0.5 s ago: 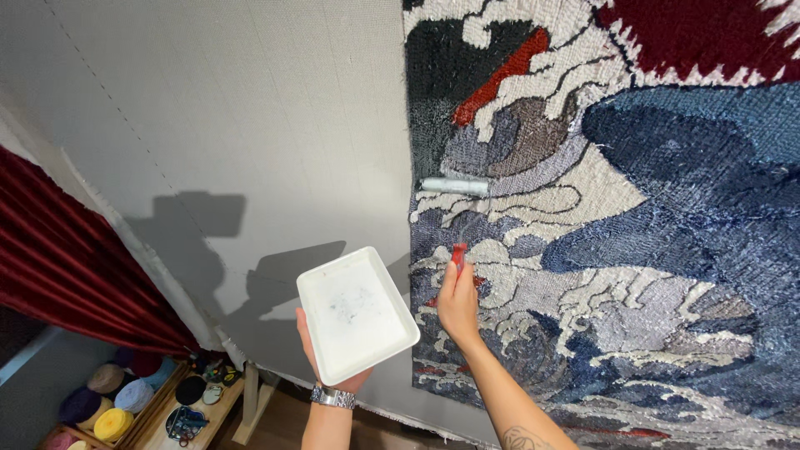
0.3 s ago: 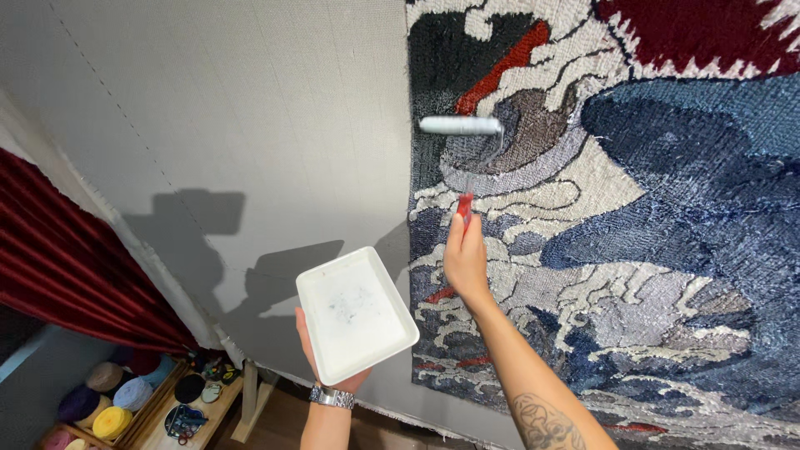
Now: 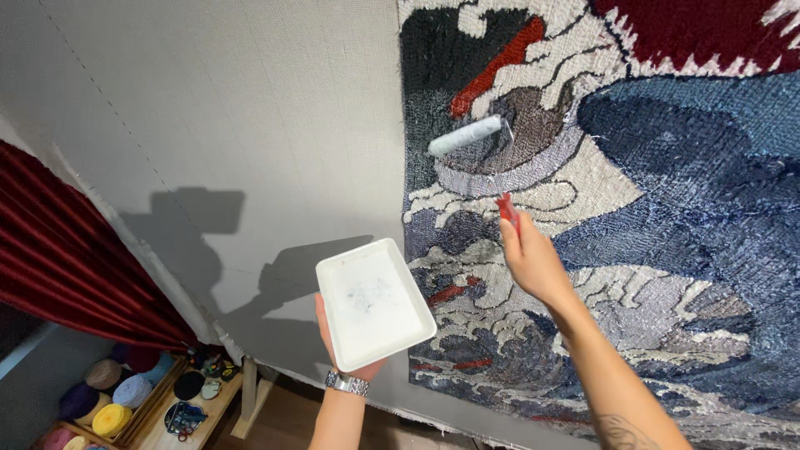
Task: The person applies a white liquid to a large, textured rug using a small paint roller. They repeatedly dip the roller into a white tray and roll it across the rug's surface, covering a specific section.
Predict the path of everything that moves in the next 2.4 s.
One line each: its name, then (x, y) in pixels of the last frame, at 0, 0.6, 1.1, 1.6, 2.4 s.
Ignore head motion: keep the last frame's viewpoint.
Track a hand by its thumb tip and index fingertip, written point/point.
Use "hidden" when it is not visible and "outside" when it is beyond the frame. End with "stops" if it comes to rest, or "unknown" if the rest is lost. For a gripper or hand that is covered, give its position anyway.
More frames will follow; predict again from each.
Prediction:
white plastic tray: (374, 304) (423, 295) (426, 298) (435, 295) (420, 302)
small paint roller with red handle: (492, 171) (493, 146) (472, 138) (566, 167) (531, 193)
left hand: (319, 301)/(361, 276) (363, 285)/(407, 263) (364, 285)/(411, 262) (377, 285)/(426, 263) (364, 293)/(411, 272)
right hand: (502, 231)/(499, 244) (519, 195)/(543, 204) (500, 179)/(524, 184) (598, 207)/(629, 216) (552, 238)/(567, 253)

